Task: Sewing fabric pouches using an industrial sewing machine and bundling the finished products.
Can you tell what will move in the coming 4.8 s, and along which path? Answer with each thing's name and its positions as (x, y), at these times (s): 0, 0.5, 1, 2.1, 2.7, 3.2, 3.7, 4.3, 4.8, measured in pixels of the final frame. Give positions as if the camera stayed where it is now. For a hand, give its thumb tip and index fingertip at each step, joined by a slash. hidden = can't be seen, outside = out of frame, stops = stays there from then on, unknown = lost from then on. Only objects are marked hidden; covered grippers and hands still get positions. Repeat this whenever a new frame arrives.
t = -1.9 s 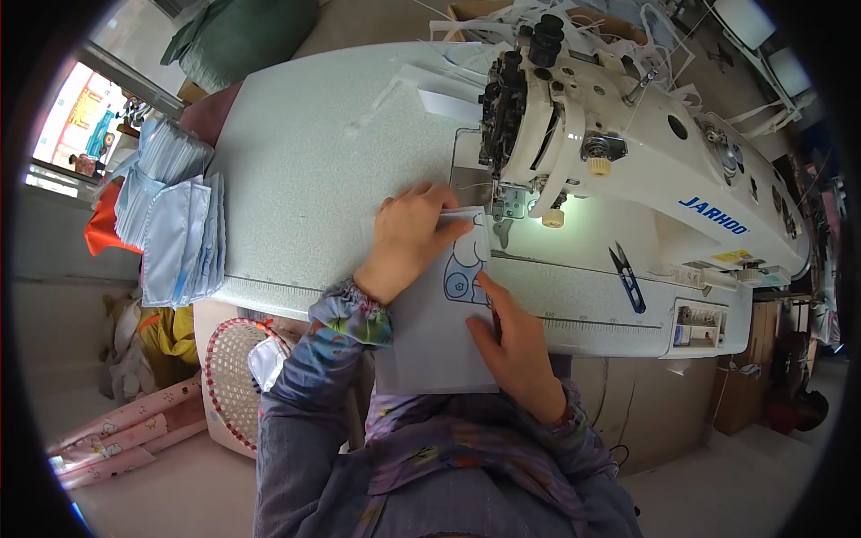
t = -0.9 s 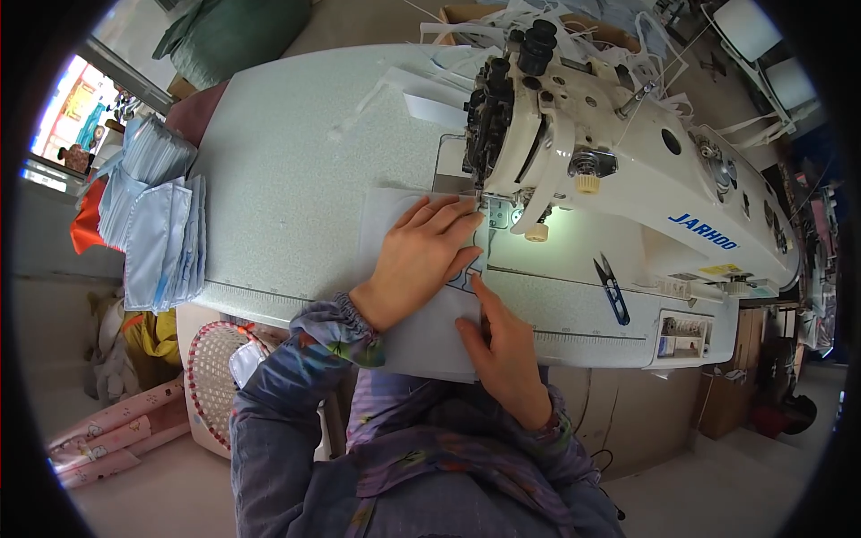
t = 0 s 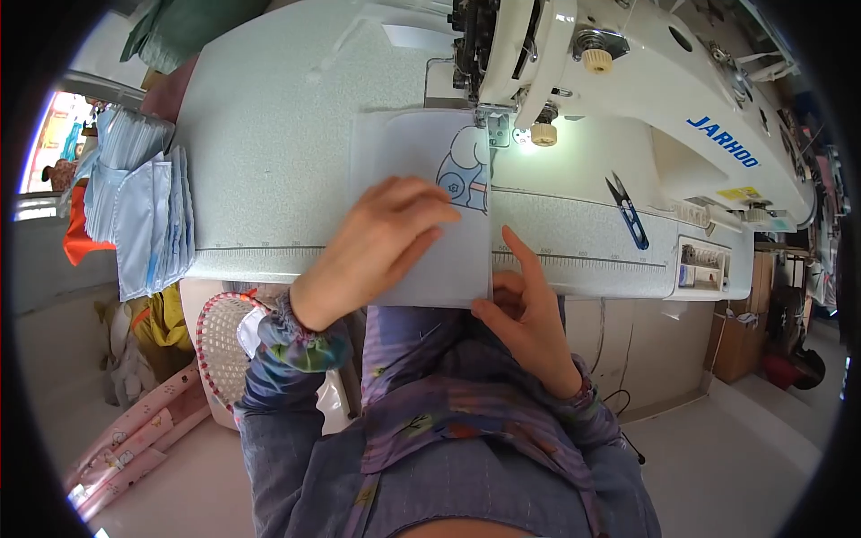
light blue pouch with cartoon print: (424, 208) (429, 215) (426, 209) (423, 208) (425, 208) (425, 206) (420, 209) (419, 148) (418, 89)
left hand: (433, 220)/(447, 205) (464, 117)/(462, 107) (417, 104)/(423, 81) (439, 302)/(466, 267) (444, 307)/(472, 287) (452, 305)/(477, 281) (440, 312)/(472, 283) (438, 243)/(468, 215) (437, 173)/(465, 151)
right hand: (478, 302)/(505, 233) (481, 306)/(505, 238) (483, 302)/(505, 238) (484, 303)/(503, 244) (485, 297)/(501, 248) (482, 296)/(488, 250) (487, 202)/(491, 158) (492, 197)/(492, 158) (495, 203)/(492, 162)

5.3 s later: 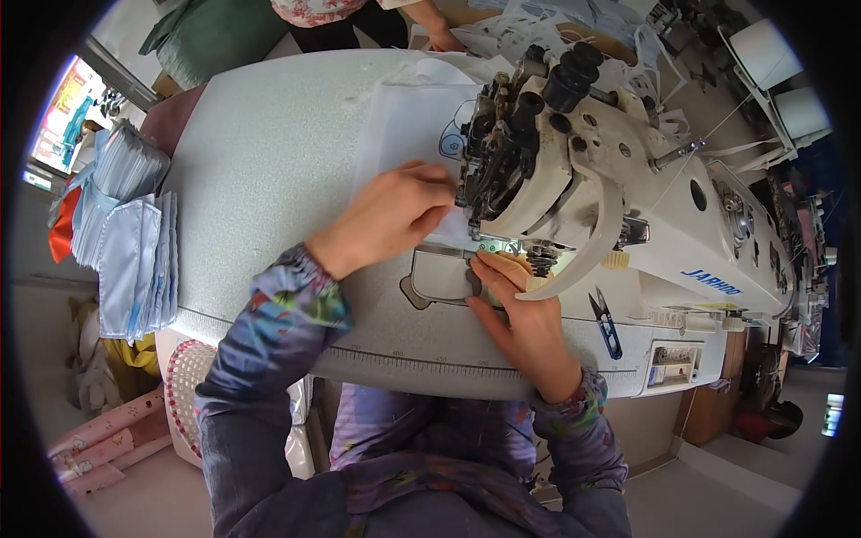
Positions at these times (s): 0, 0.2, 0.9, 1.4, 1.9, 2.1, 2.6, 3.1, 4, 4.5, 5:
light blue pouch with cartoon print: (414, 155) (399, 157) (387, 272) (383, 201) (375, 217) (420, 327) (423, 323) (419, 306) (425, 229) (406, 199) (384, 221)
left hand: (437, 217)/(452, 211) (439, 230)/(459, 212) (422, 311)/(447, 299) (413, 251)/(452, 246) (418, 248)/(454, 238) (441, 308)/(460, 271) (461, 298)/(467, 250) (340, 352)/(382, 328) (378, 297)/(417, 290) (406, 277)/(441, 268) (420, 295)/(450, 277)
right hand: (478, 303)/(479, 265) (484, 299)/(481, 265) (503, 307)/(475, 278) (505, 295)/(479, 264) (503, 290)/(490, 262) (488, 291)/(479, 266) (484, 302)/(479, 272) (468, 307)/(475, 261) (460, 320)/(466, 270) (464, 313)/(471, 266) (483, 293)/(474, 259)

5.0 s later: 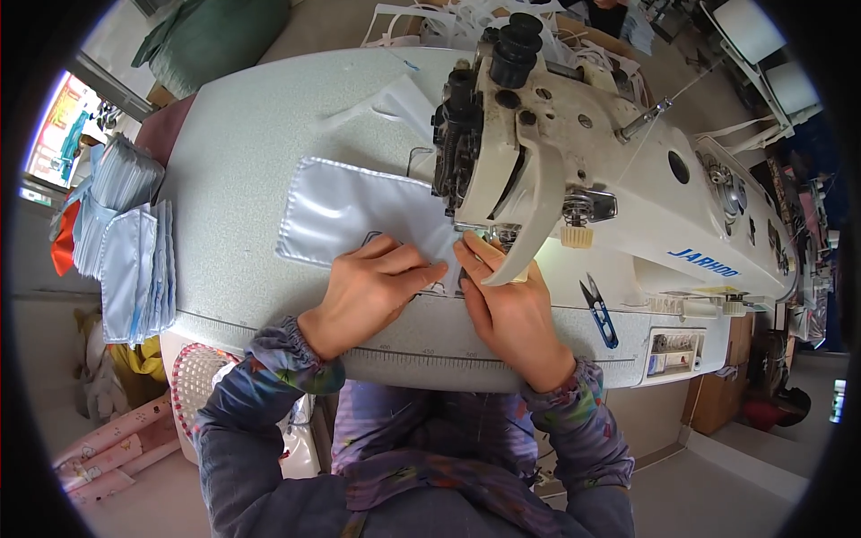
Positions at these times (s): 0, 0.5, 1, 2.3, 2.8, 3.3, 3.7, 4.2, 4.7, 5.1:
light blue pouch with cartoon print: (370, 215) (366, 197) (365, 176) (290, 234) (289, 270) (293, 256) (145, 257) (173, 231) (263, 254) (305, 313)
blue thread snips: (599, 312) (599, 312) (606, 301) hidden (619, 251) (623, 293) stops
loose stack of light blue pouches: (137, 273) (137, 273) (137, 273) (137, 273) (137, 273) (137, 273) (137, 273) (162, 263) (226, 256) (262, 292)
white fabric offcut strips: (401, 105) (401, 105) (401, 105) (429, 88) hidden hidden hidden hidden hidden hidden
left hand: (409, 287)/(437, 268) (415, 253)/(444, 240) (426, 228)/(442, 216) (321, 261)/(333, 234) (331, 307)/(330, 279) (251, 316)/(210, 299) (136, 314)/(107, 342) (163, 287)/(142, 283) (206, 301)/(170, 249) (247, 343)/(178, 256)
right hand: (472, 283)/(460, 249) (490, 285)/(479, 257) (609, 305)/(616, 290) (576, 177)/(571, 160) (621, 255)/(624, 223) (327, 242)/(313, 205) (271, 307)/(250, 280) (274, 305)/(260, 257) (275, 260)/(298, 148) (335, 304)/(332, 165)

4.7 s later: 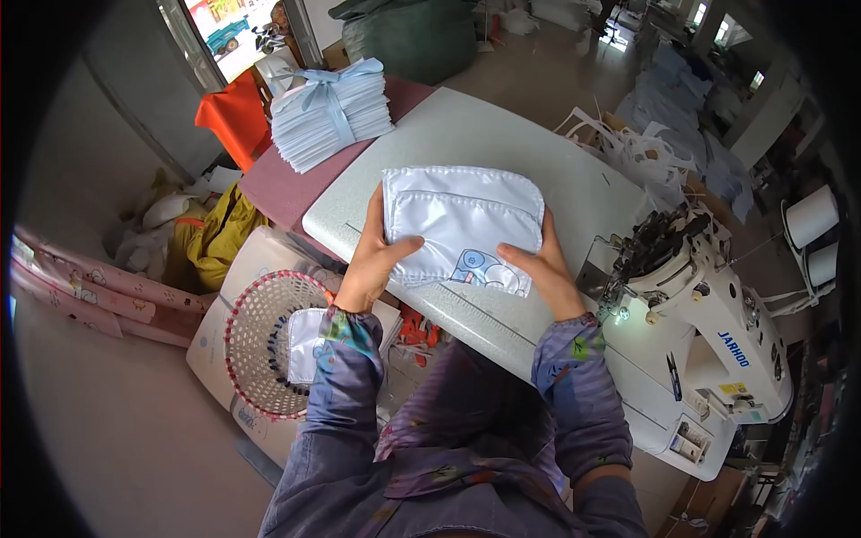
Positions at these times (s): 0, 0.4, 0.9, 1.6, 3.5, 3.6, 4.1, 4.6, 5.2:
light blue pouch with cartoon print: (464, 242) (473, 300) (489, 278) (439, 254) (329, 357) (332, 376) (328, 402) (328, 402) (272, 389)
loose stack of light blue pouches: (461, 225) (478, 265) (491, 254) (420, 232) (329, 357) (332, 376) (324, 392) (324, 392) (280, 385)
woven basket with pink rim: (280, 346) (280, 346) (280, 346) (280, 346) (292, 351) (299, 354) (305, 360) (315, 363) (295, 368)
left hand: (421, 243)/(396, 187) (434, 293)/(408, 197) (454, 282)/(425, 191) (383, 272)/(367, 250) (345, 350)/(338, 330) (346, 376)/(347, 356) (293, 431)/(283, 432) (236, 374)/(231, 371) (291, 395)/(267, 377)
right hand: (498, 251)/(535, 192) (521, 301)/(563, 218) (521, 300)/(579, 220) (563, 283)/(585, 239) (365, 356)/(368, 346) (358, 398)/(366, 388) (366, 329)/(373, 319) (358, 432)/(364, 422) (361, 364)/(372, 344)

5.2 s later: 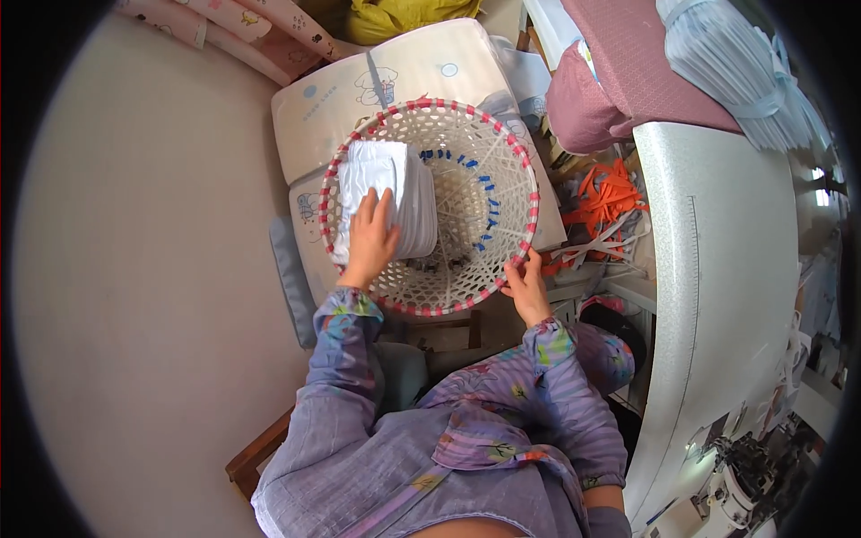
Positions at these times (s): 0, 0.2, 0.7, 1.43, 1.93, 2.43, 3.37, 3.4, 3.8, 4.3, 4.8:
ribbon-tied bundle of pouches: (740, 74) (740, 74) (740, 74) (740, 74) (740, 74) (740, 74) (740, 74) (740, 74) (730, 60) (780, 196) (755, 285)
left hand: (394, 228)/(382, 191) (400, 213)/(386, 175) (423, 158)/(416, 134) (468, 225)/(468, 217) (539, 265)/(548, 275) (437, 197)/(424, 175) (515, 229)/(510, 191) (523, 221)/(516, 184) (731, 24)/(733, 8) (826, 179)/(815, 150) (793, 290)/(797, 265)
right hand: (505, 263)/(524, 246) (507, 264)/(526, 246) (511, 262)/(526, 242) (499, 267)/(506, 270) (550, 285)/(557, 254) (766, 358)/(792, 360) (706, 337)/(733, 323) (706, 336)/(732, 323) (704, 331)/(728, 319) (710, 330)/(731, 320) (646, 506)/(655, 507)

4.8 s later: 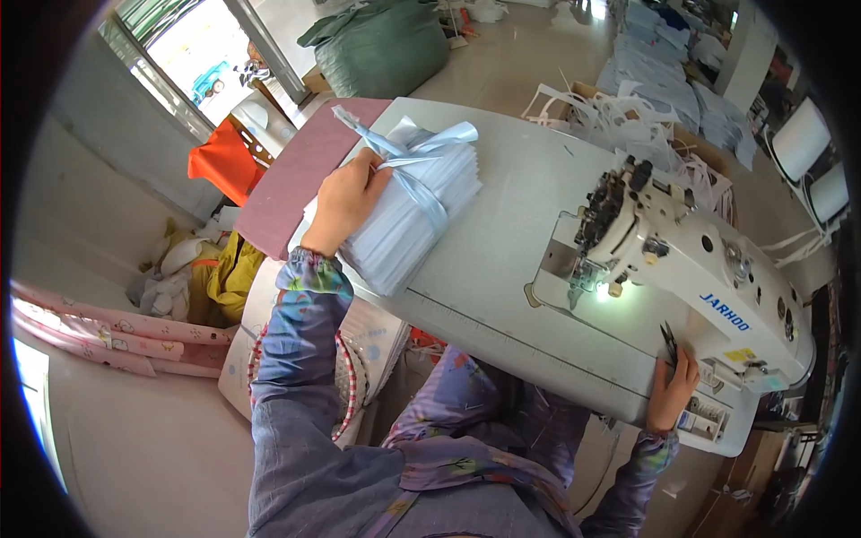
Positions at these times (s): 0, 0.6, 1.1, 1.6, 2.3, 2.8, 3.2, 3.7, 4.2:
blue thread snips: (670, 347) (492, 264) (453, 241) (447, 241) (447, 241) (491, 114) (421, 188) (355, 192) (372, 192)
left hand: (387, 172)/(375, 163) (394, 174)/(374, 172) (407, 179)/(388, 173) (409, 179)/(388, 175) (408, 177)/(388, 172) (404, 170)/(390, 166) (342, 173)/(343, 169) (355, 212)/(350, 207) (355, 209)/(348, 205)
right hand: (673, 364)/(683, 352) (490, 272)/(500, 259) (449, 250)/(465, 243) (445, 249)/(461, 243) (442, 252)/(459, 243) (479, 127)/(496, 122) (429, 199)/(440, 181) (373, 202)/(383, 180) (391, 203)/(401, 194)

